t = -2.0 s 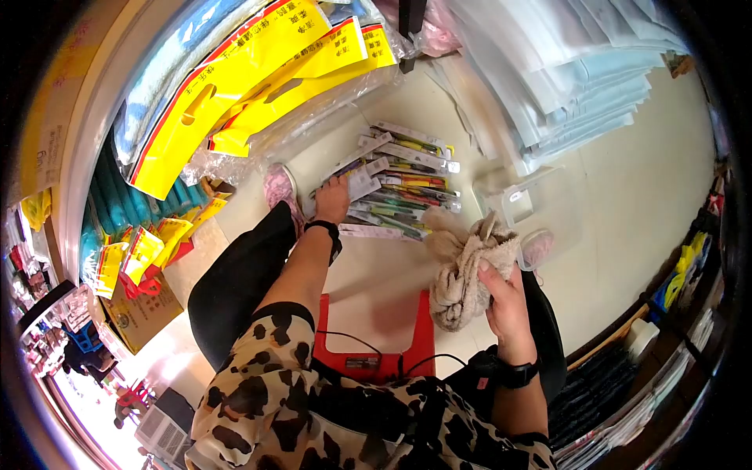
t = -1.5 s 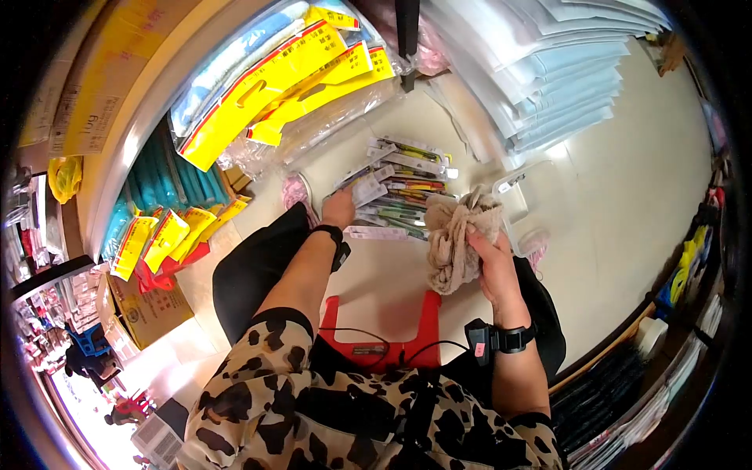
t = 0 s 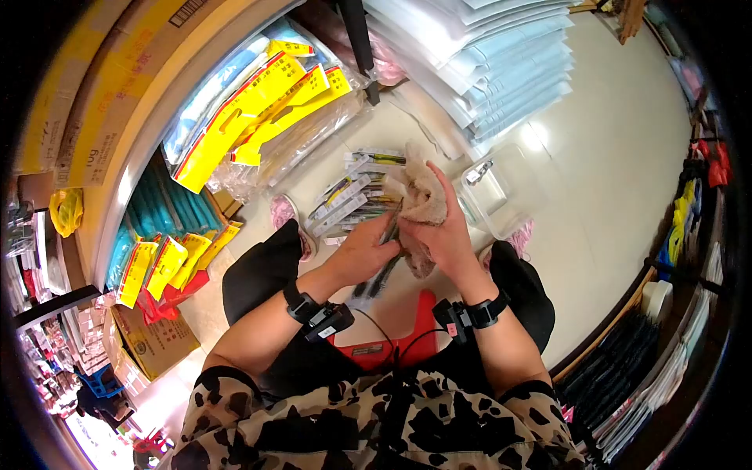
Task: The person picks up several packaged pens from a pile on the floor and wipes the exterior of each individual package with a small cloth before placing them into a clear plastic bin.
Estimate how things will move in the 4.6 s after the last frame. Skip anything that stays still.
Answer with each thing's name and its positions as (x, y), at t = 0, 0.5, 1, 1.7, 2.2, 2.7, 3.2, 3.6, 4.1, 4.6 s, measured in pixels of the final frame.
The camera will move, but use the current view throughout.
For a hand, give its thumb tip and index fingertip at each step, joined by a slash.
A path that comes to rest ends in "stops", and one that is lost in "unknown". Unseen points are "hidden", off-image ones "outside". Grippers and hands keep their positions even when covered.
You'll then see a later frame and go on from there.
beige cloth: (418, 202) (453, 206) (426, 199) (461, 204) (435, 209) (435, 205) (404, 234) (420, 225) (400, 220) (427, 214)
pair of green toothbrush packs: (385, 249) (402, 226) (399, 233) (439, 189) (428, 183) (408, 146) (436, 164) (418, 166) (341, 165) (355, 167)
left hand: (400, 242)/(409, 212) (412, 239)/(422, 219) (411, 242)/(415, 200) (413, 234)/(417, 215) (403, 225)/(410, 207) (394, 202)/(400, 187) (396, 225)/(403, 197) (389, 201)/(386, 172) (353, 161)/(372, 156) (330, 152)/(352, 143)
right hand: (403, 217)/(422, 174) (459, 176)/(457, 164) (423, 193)/(438, 164) (472, 174)/(471, 164) (436, 192)/(431, 180) (459, 182)/(433, 170) (409, 206)/(403, 195) (408, 214)/(409, 198) (389, 230)/(393, 202) (431, 193)/(435, 174)

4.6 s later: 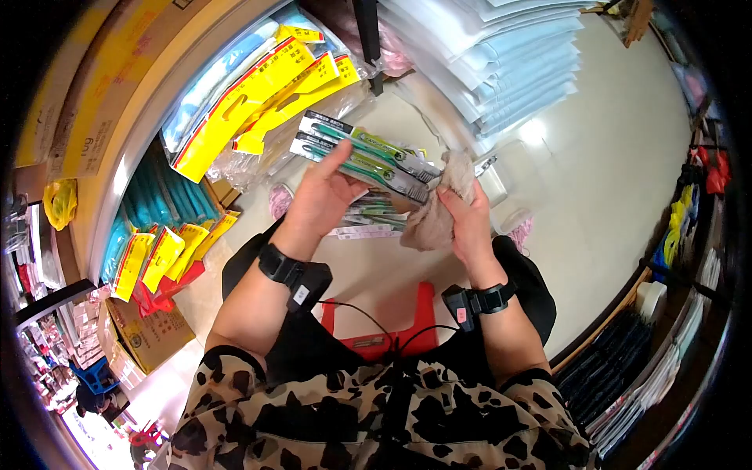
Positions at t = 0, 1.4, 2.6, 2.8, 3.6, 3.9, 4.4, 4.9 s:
beige cloth: (437, 209) (409, 224) (408, 162) (405, 179) (389, 254) (399, 241) (401, 215) (407, 213)
pair of green toothbrush packs: (367, 159) (388, 174) (416, 214) (412, 213) (522, 198) (550, 176) (503, 167) (493, 160)
left hand: (343, 142)/(364, 134) (395, 176)/(396, 168) (420, 219)/(423, 200) (416, 216)/(419, 205) (415, 245)/(408, 239) (413, 235)/(406, 232) (407, 219)/(397, 219) (408, 218)/(400, 218)
right hand: (443, 187)/(446, 168) (404, 221)/(396, 211) (429, 197)/(410, 186) (429, 200)/(422, 184) (599, 182)/(594, 176) (572, 172)/(570, 170) (521, 164)/(517, 161) (512, 156)/(510, 147)

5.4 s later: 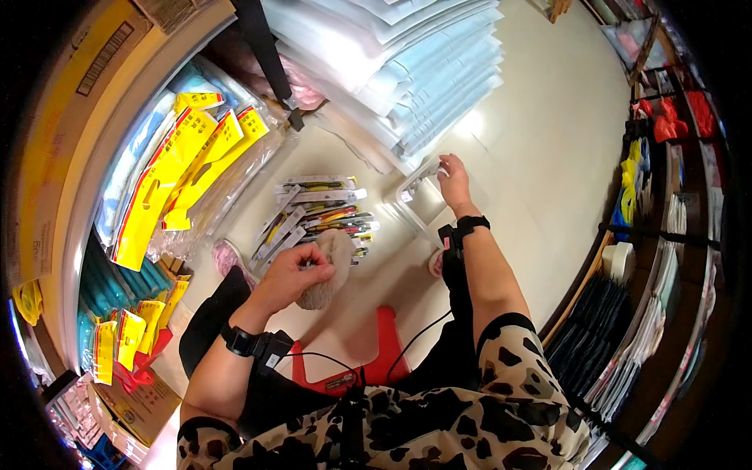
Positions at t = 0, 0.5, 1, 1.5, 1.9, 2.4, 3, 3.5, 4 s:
beige cloth: (328, 268) (323, 279) (354, 285) (355, 266) (354, 261) (354, 265) (350, 263) (357, 245) (364, 267)
lime-yellow toothbrush pack: hidden hidden (282, 216) (282, 216) (282, 216) (287, 211) (293, 228) (315, 201) (385, 213)
left hand: (332, 272)/(325, 272) (329, 272)/(326, 272) (295, 258)/(296, 244) (273, 239)/(268, 228) (271, 224)/(270, 215) (274, 228)/(273, 217) (273, 229)/(273, 224) (298, 209)/(299, 206) (347, 289)/(348, 273)
right hand: (440, 173)/(441, 157) (399, 205)/(397, 201) (358, 260)/(353, 247) (361, 261)/(363, 249) (355, 256)/(358, 241) (354, 260)/(357, 248) (349, 257)/(352, 245) (368, 233)/(366, 216) (380, 237)/(385, 206)

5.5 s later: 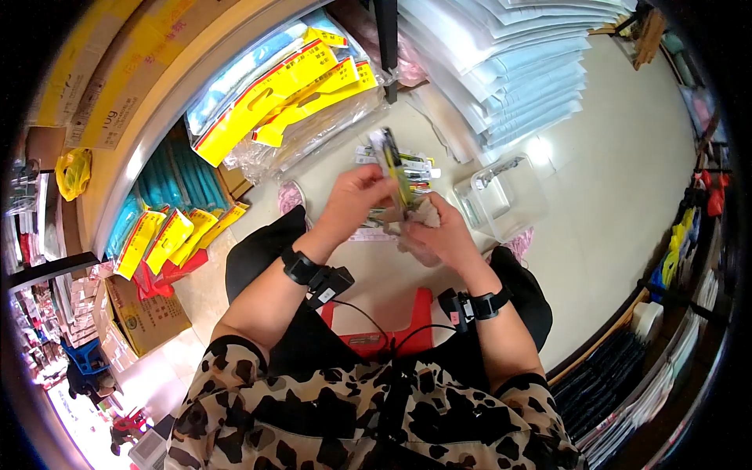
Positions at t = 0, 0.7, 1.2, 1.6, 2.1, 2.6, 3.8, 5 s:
beige cloth: (418, 233) (461, 201) (456, 211) (458, 207) (422, 236) (428, 246) (432, 236) (414, 234)
lime-yellow toothbrush pack: (394, 174) (386, 170) (412, 210) (414, 187) (407, 200) (416, 219) (512, 183) (506, 172)
left hand: (392, 183)/(394, 182) (391, 190)/(385, 199) (412, 221)/(412, 203) (412, 202)/(412, 193) (414, 190)/(416, 185) (431, 211)/(435, 201) (417, 250)/(414, 245) (410, 243)/(409, 238)
right hand: (408, 225)/(411, 202) (447, 202)/(452, 187) (447, 198)/(455, 180) (477, 178)/(476, 168) (423, 204)/(420, 192) (433, 200)/(439, 189) (529, 177)/(529, 173) (498, 180)/(498, 178)

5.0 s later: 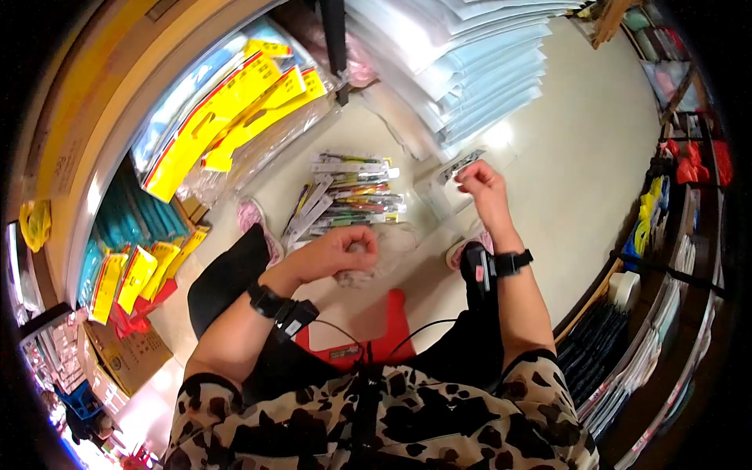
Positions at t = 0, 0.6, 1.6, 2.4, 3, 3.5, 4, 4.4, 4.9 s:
beige cloth: (378, 253) (399, 256) (375, 215) (391, 250) (384, 258) (415, 251) (423, 228) (428, 232) (415, 226)
left hand: (375, 263)/(374, 257) (358, 237)/(357, 213) (329, 218)/(315, 181) (320, 243)/(338, 232) (346, 270)/(341, 248) (419, 326)/(432, 307) (313, 222)/(314, 223) (295, 213)/(293, 212) (301, 208)/(293, 204)
right hand: (460, 180)/(460, 178) (424, 235)/(408, 215) (418, 222)/(441, 194) (463, 222)/(430, 217) (436, 245)/(440, 209) (445, 220)/(410, 213) (469, 211)/(439, 202) (471, 218)/(443, 210) (451, 211)/(424, 207)

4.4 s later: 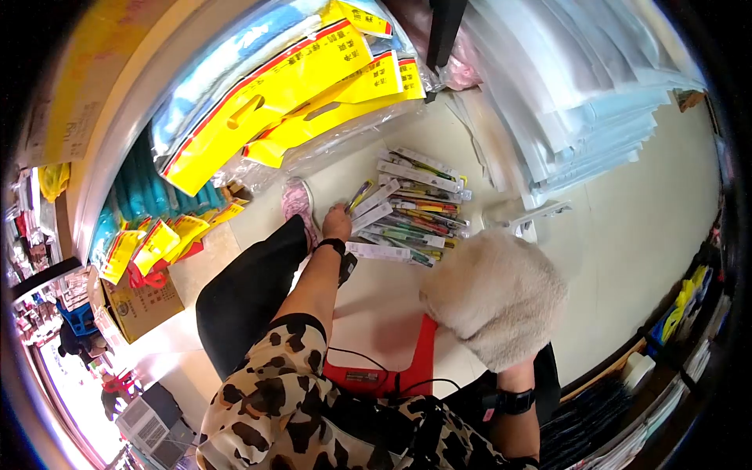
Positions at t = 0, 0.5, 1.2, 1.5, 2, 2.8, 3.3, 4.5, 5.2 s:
beige cloth: (493, 298) (483, 289) (501, 293) (513, 280) (518, 299) (483, 286) (450, 302) (528, 290) (528, 303)
yellow pack with purple toothbrush: (357, 197) (358, 195) (523, 380) (505, 377) (519, 337) (487, 317) (454, 282) (511, 364) (540, 365)
left hand: (347, 212)/(345, 209) (356, 213)/(348, 205) (471, 344)/(476, 314) (472, 350)/(471, 318) (470, 326)/(468, 309) (459, 306)/(473, 284) (449, 264)/(456, 243) (425, 328)/(441, 305) (455, 345)/(460, 320)
right hand: (544, 301)/(518, 278) (527, 288)/(498, 268) (512, 292)/(500, 276) (550, 271)/(536, 257) (548, 274)/(524, 252) (472, 291)/(461, 276) (454, 308)/(454, 284) (574, 279)/(560, 255) (564, 283)/(557, 260)

